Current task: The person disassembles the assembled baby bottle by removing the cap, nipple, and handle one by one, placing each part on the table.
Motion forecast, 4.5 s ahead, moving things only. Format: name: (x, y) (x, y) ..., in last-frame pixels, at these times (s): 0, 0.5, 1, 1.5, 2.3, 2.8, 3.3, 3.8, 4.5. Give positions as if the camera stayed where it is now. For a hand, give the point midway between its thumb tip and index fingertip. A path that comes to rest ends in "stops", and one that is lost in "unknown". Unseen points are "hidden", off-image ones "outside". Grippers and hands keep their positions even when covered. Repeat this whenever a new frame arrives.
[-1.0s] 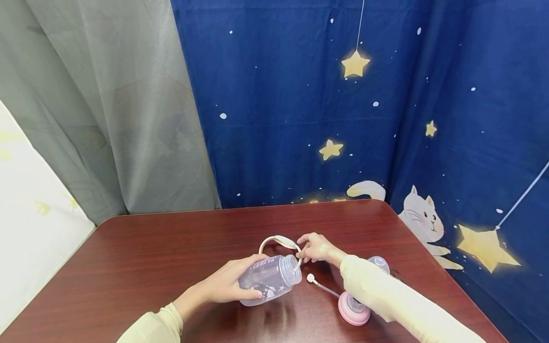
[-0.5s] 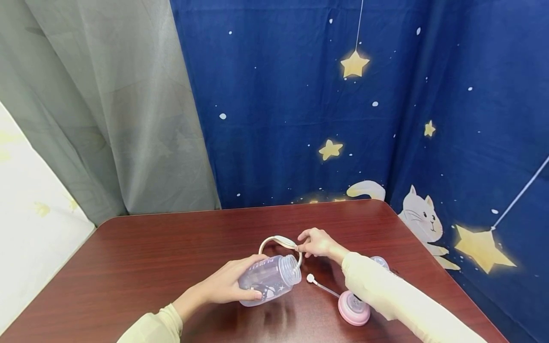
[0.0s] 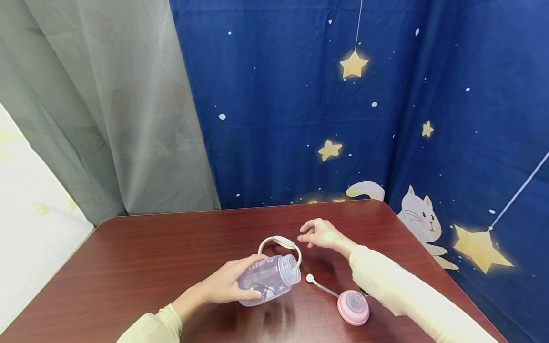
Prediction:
right hand: (295, 237) (300, 229) (307, 226) (312, 225) (318, 227) (320, 233) (321, 240) (319, 245) (320, 246)

